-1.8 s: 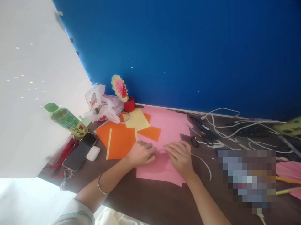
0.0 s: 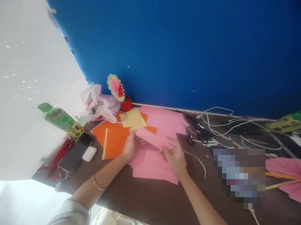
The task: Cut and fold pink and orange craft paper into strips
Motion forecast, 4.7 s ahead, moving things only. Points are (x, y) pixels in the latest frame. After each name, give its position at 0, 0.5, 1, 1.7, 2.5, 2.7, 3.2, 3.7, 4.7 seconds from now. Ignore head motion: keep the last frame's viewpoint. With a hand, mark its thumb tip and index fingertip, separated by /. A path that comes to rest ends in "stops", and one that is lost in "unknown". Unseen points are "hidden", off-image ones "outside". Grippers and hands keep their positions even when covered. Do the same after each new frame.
folded pink paper piece: (154, 139) (152, 143) (151, 155) (154, 148) (155, 148) (155, 148) (156, 142) (152, 152) (163, 142)
left hand: (133, 129)/(143, 132) (141, 133)/(142, 134) (151, 143)/(152, 140) (149, 147)/(153, 145) (148, 149)/(153, 150) (144, 146)/(150, 147) (142, 139)/(145, 140) (149, 146)/(152, 150) (147, 143)/(148, 140)
right hand: (163, 145)/(166, 137) (162, 147)/(162, 141) (158, 146)/(160, 146) (159, 150)/(155, 145) (161, 152)/(158, 157) (163, 151)/(161, 155) (169, 146)/(167, 144) (161, 145)/(162, 147) (180, 139)/(179, 140)

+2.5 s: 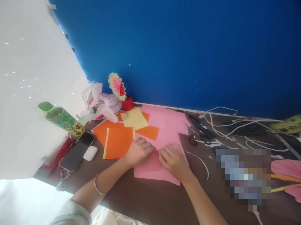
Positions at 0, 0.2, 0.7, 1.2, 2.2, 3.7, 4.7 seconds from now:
folded pink paper piece: (157, 149) (157, 148) (158, 142) (153, 152) (165, 142) (160, 144) (159, 144)
left hand: (149, 149)/(154, 150) (145, 146)/(152, 147) (144, 139)/(147, 140) (151, 147)/(154, 150) (148, 143)/(149, 140) (143, 135)/(143, 133) (145, 138)/(145, 134)
right hand: (162, 153)/(160, 158) (165, 152)/(163, 156) (171, 146)/(169, 144) (163, 145)/(164, 147) (183, 139)/(181, 140) (173, 142)/(174, 142) (173, 144)/(172, 141)

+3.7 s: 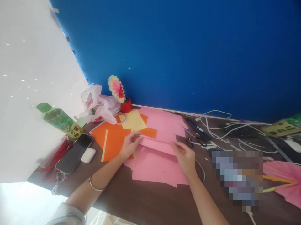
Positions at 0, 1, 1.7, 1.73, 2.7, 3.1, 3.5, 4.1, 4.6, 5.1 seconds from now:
folded pink paper piece: (158, 146) (157, 146) (154, 147) (154, 147) (156, 148) (154, 147) (153, 146) (151, 147) (148, 143) (148, 141)
left hand: (142, 137)/(141, 135) (144, 140)/(143, 136) (141, 135)/(141, 137) (141, 135)/(141, 137) (141, 135)/(142, 134) (141, 135)/(142, 134) (140, 135)/(142, 134) (140, 134)/(141, 134) (143, 138)/(136, 127) (146, 143)/(145, 136)
right hand: (171, 144)/(171, 144) (170, 146)/(170, 143) (168, 146)/(167, 144) (168, 146)/(167, 145) (167, 145)/(164, 144) (167, 144)/(164, 145) (165, 146)/(162, 147) (162, 148)/(159, 149) (160, 148)/(158, 150) (159, 149)/(157, 151)

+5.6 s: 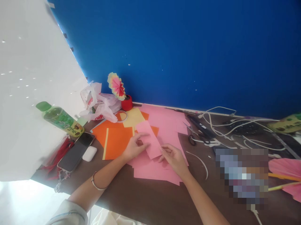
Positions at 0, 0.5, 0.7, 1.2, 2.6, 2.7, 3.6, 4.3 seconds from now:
folded pink paper piece: (149, 139) (151, 142) (151, 142) (153, 137) (149, 133) (149, 133) (146, 131) (137, 126)
black-handled scissors: (198, 141) (198, 141) (198, 141) (198, 141) (200, 142) (201, 142) (204, 137) (165, 149)
left hand: (149, 144)/(149, 136) (151, 146)/(149, 144) (151, 146)/(148, 142) (151, 148)/(152, 137) (149, 145)/(150, 136) (149, 145)/(150, 136) (146, 143)/(148, 135) (143, 137)/(138, 127)
right hand: (160, 148)/(160, 149) (159, 149)/(159, 151) (158, 150)/(159, 151) (161, 146)/(161, 147) (203, 141)/(201, 144) (202, 140)/(202, 144) (199, 137)/(203, 137) (163, 154)/(164, 150)

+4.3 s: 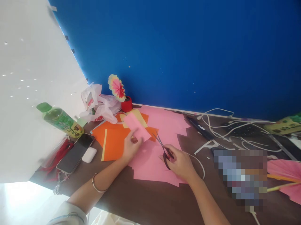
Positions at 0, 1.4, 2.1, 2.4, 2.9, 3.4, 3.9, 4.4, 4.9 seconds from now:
folded pink paper piece: (137, 128) (144, 131) stops
left hand: (142, 138)/(138, 128) (148, 142)/(142, 130) stops
right hand: (162, 155)/(163, 151) (162, 154)/(156, 156) stops

